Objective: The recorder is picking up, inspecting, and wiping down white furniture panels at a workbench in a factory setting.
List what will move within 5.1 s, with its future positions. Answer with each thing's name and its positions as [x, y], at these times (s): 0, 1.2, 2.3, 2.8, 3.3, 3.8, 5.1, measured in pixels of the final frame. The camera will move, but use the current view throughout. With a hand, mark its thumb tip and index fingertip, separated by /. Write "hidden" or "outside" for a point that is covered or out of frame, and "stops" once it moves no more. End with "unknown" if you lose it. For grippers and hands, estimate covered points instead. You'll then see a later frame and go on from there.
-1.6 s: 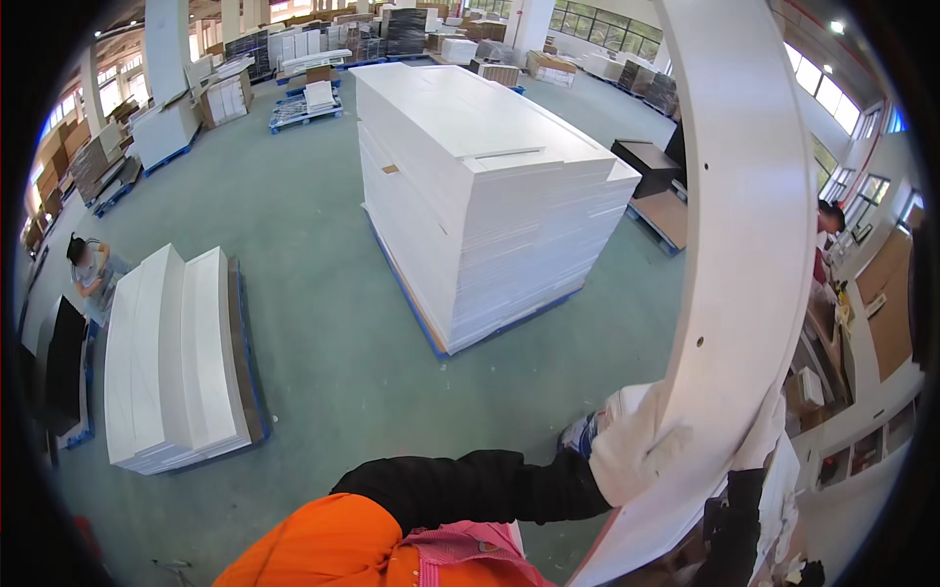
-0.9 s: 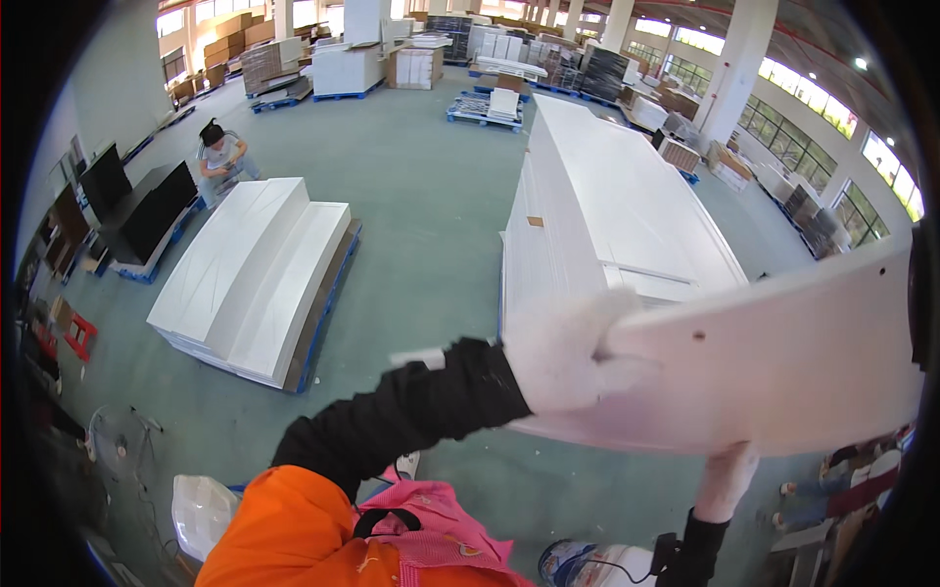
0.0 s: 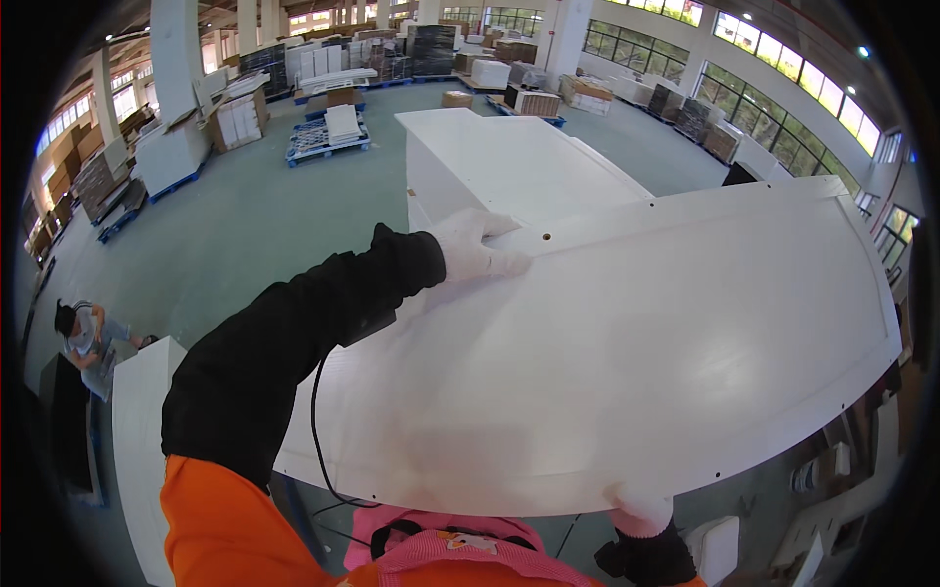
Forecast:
long white furniture panel: [573, 360] [630, 202] [649, 241] [641, 256] [640, 258] [646, 251] [646, 251]
long white furniture panel: [477, 161] [477, 161] [477, 161] [477, 161] [477, 161] [477, 161] [528, 257]
left hand: [528, 267]/[519, 243] [535, 105]/[545, 104] [543, 156]/[564, 151] [542, 148]/[548, 143] [540, 152]/[544, 149] [531, 153]/[536, 150] [438, 126]/[434, 130]
right hand: [620, 499]/[618, 451] [672, 185]/[670, 184] [642, 218]/[638, 225] [657, 244]/[663, 254] [647, 247]/[658, 253] [641, 256]/[650, 254] [742, 506]/[757, 492]

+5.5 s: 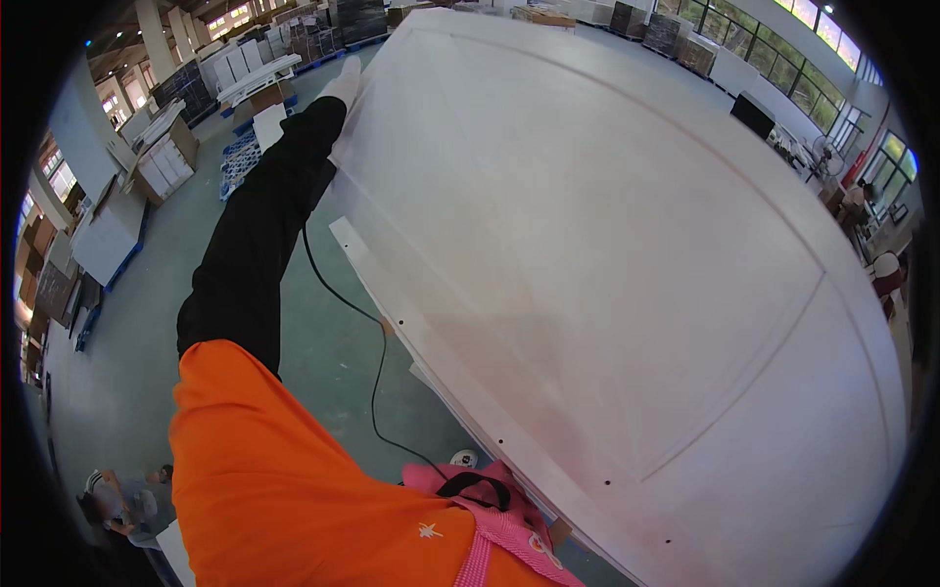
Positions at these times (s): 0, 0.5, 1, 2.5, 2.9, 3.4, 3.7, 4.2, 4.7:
long white furniture panel: [617, 279] [664, 272] [613, 401] [609, 459] [633, 468] [649, 442] [655, 432] [704, 484] [684, 454]
left hand: [369, 67]/[368, 88] [399, 88]/[425, 92] [377, 209]/[388, 194] [338, 172]/[333, 177] [358, 169]/[356, 176] [398, 162]/[393, 166] [358, 182]/[353, 181] [388, 431]/[377, 428] outside
right hand: [790, 557]/[794, 538] [787, 553]/[791, 534] outside/[772, 579] outside outside outside outside outside outside

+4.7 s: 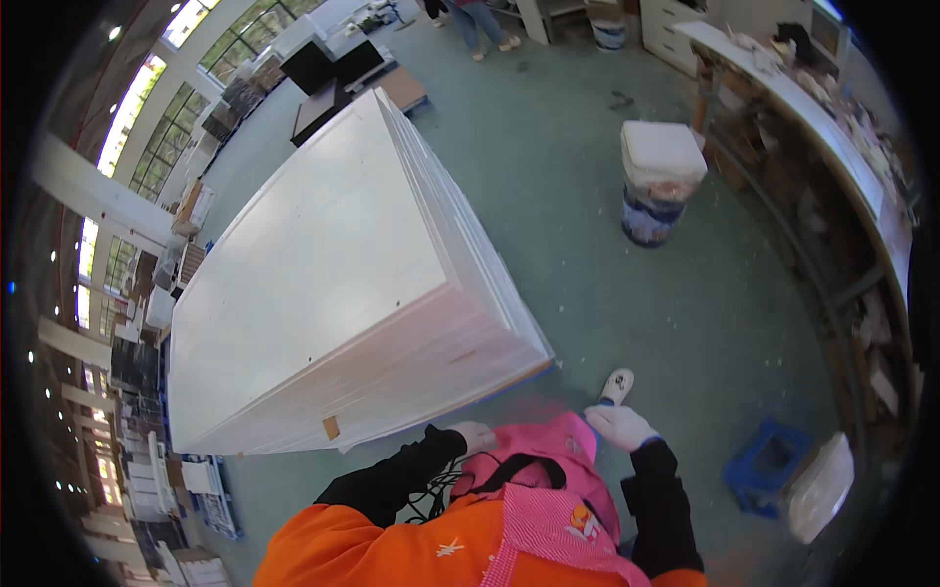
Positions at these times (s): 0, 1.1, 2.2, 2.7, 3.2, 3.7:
left hand: [494, 443]/[493, 440] [784, 301]/[771, 301] [854, 303]/[851, 286] [833, 409]/[835, 390] [764, 512]/[771, 503] outside
right hand: [593, 418]/[590, 415] [830, 370]/[824, 379] [843, 338]/[833, 349] [751, 469]/[740, 459] [717, 450]/[706, 441] [665, 573]/[663, 556]

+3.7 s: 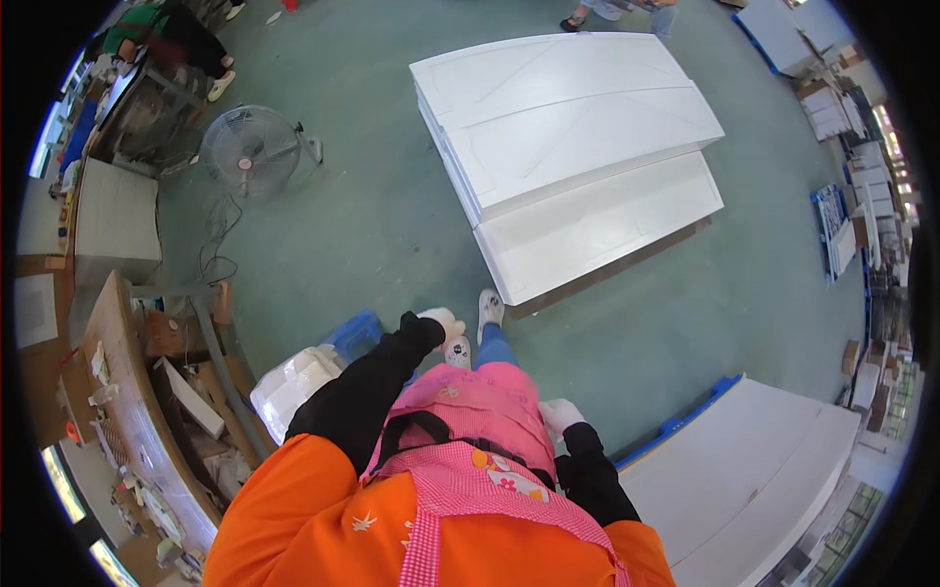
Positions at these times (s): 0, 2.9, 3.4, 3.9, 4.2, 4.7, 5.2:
white panel with diagonal braces: [580, 139] [306, 128] [183, 261] [142, 324] [149, 378] [154, 447] [162, 437]
left hand: [464, 325]/[447, 342] [139, 281]/[154, 279] [130, 415]/[146, 413] [161, 445]/[170, 433] [195, 494]/[196, 480] [208, 563]/[213, 548] [204, 541]/[212, 533]
right hand: [545, 403]/[545, 416] [461, 77]/[452, 82] [255, 121]/[262, 122] [144, 250]/[145, 256] [135, 318]/[142, 325] [166, 359]/[172, 353] [180, 326]/[184, 317]

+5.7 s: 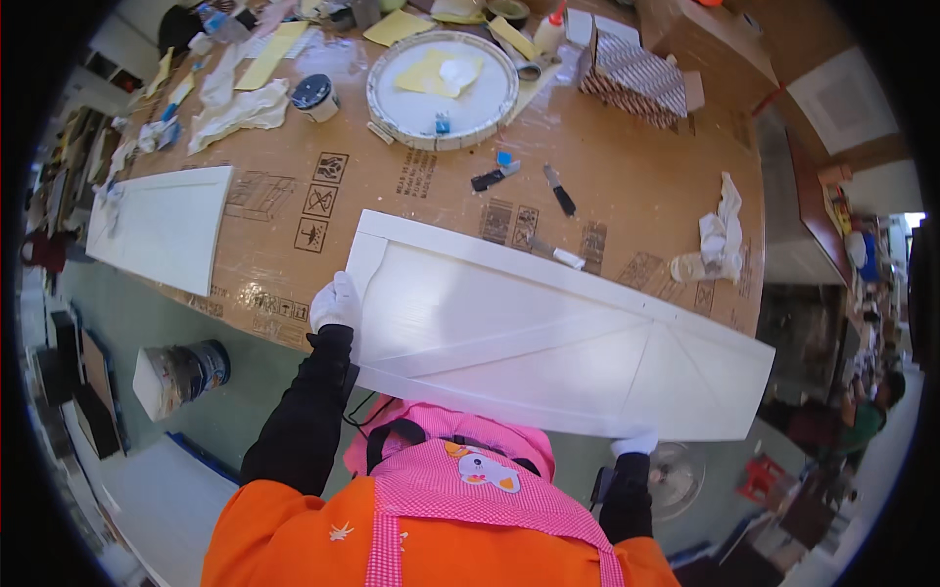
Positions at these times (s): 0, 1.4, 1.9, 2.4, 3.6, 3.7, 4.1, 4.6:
white panel with diagonal braces: [566, 345] [549, 364] stops
small white-handled scraper blade: [561, 255] [521, 279] [538, 289] [526, 287] [497, 265] [521, 263] [526, 261] [610, 294]
left hand: [344, 271]/[349, 292] [364, 227]/[355, 192] [365, 229]/[355, 193] unknown
right hand: [623, 424]/[636, 418] [526, 289]/[540, 275] [534, 298]/[550, 286] [527, 297]/[541, 283] [514, 284]/[523, 267] [518, 284]/[525, 264] [544, 277]/[551, 260] [611, 305]/[617, 289]

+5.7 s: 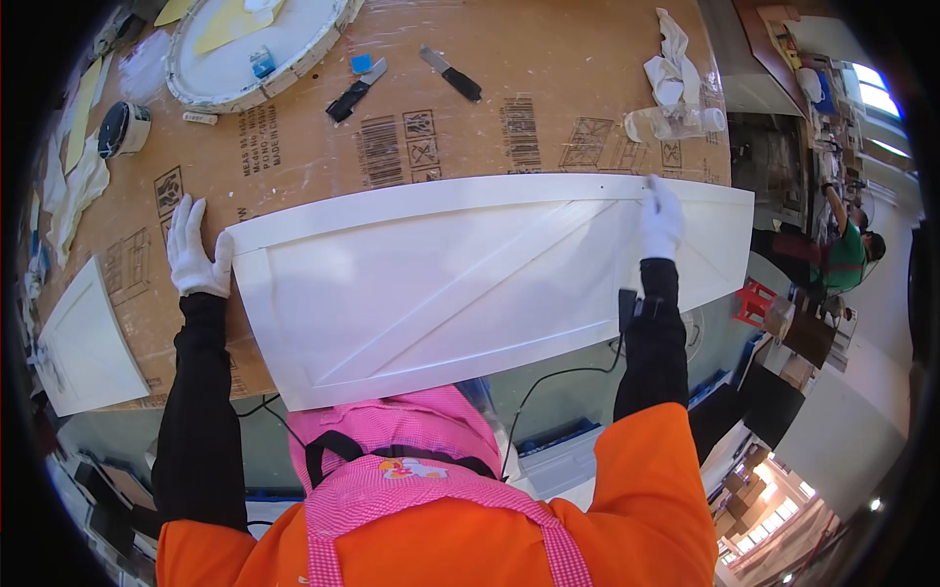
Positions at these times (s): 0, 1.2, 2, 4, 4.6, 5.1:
small white-handled scraper blade: [649, 186] [660, 202] [446, 183] [291, 194] [249, 235] [263, 228]
right hand: [648, 191]/[651, 178] [660, 207]/[664, 195] [444, 200]/[441, 178] [293, 218]/[284, 201] [257, 236]/[247, 224] [269, 240]/[256, 225]

